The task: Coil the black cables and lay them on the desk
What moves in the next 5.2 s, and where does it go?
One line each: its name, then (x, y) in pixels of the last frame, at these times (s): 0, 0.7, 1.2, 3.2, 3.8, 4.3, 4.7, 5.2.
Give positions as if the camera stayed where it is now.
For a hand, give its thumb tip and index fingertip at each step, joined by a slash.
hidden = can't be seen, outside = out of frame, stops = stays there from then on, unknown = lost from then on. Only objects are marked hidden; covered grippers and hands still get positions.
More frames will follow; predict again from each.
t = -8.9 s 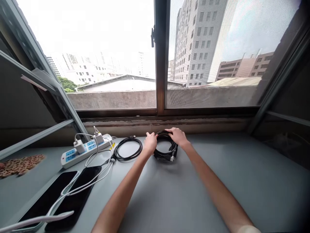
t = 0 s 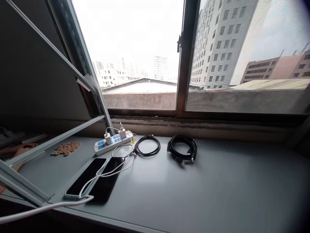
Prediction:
black HDMI cable: (147, 146) (147, 146) (149, 149) hidden hidden (197, 171) (194, 144) (182, 116)

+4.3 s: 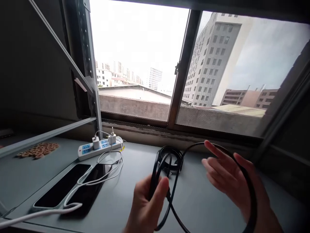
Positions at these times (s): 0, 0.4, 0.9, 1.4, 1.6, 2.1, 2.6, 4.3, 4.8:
black HDMI cable: (186, 178) (183, 149) (179, 125) (184, 131) (180, 124) (196, 128) (194, 130) (198, 129) (186, 130)
left hand: (162, 176)/(153, 198) (151, 119)/(157, 137) (141, 106)/(149, 123) (141, 108)/(145, 133) (151, 116)/(146, 138) (178, 132)/(171, 152) (204, 161)/(183, 149) (187, 140)/(188, 149) (184, 149)/(187, 164)
right hand: (232, 153)/(208, 146) (256, 131)/(239, 174) (240, 129)/(231, 123) unknown

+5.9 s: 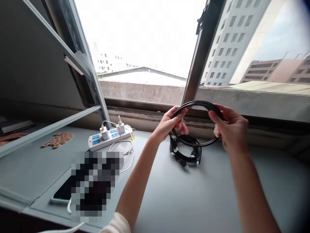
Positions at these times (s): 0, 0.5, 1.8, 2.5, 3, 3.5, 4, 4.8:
black HDMI cable: (198, 123) (194, 120) (191, 132) (189, 145) stops
left hand: (190, 112)/(188, 112) (197, 107)/(189, 114) (193, 117)/(184, 120) (175, 142)/(177, 137) (184, 145)/(179, 140) (134, 225)/(141, 224) (165, 166)/(163, 174) (167, 151)/(162, 152)
right hand: (210, 112)/(215, 104) (206, 113)/(208, 109) (209, 116)/(203, 107) (196, 140)/(196, 137) (197, 138)/(199, 132) (206, 136)/(203, 136) (216, 153)/(217, 157) (212, 155)/(216, 159)

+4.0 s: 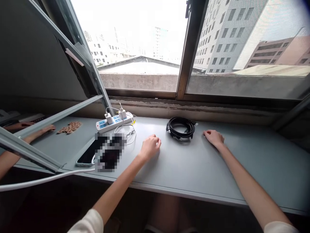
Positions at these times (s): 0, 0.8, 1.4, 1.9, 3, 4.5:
black HDMI cable: (181, 129) (181, 129) (181, 129) (181, 128) (170, 136) (149, 126)
black HDMI cable: (181, 126) (181, 126) (181, 126) (181, 126) (170, 134) (149, 125)
black HDMI cable: hidden hidden hidden hidden (184, 127) (152, 125)
left hand: (159, 141)/(159, 147) (163, 131)/(159, 133) (165, 125)/(164, 125) (184, 141)/(181, 134) (180, 147)/(179, 142) (159, 130)/(155, 129)
right hand: (204, 131)/(205, 134) (201, 132)/(205, 136) (202, 130)/(201, 133) (194, 130)/(191, 138) (182, 135)/(182, 132) (197, 133)/(195, 133)

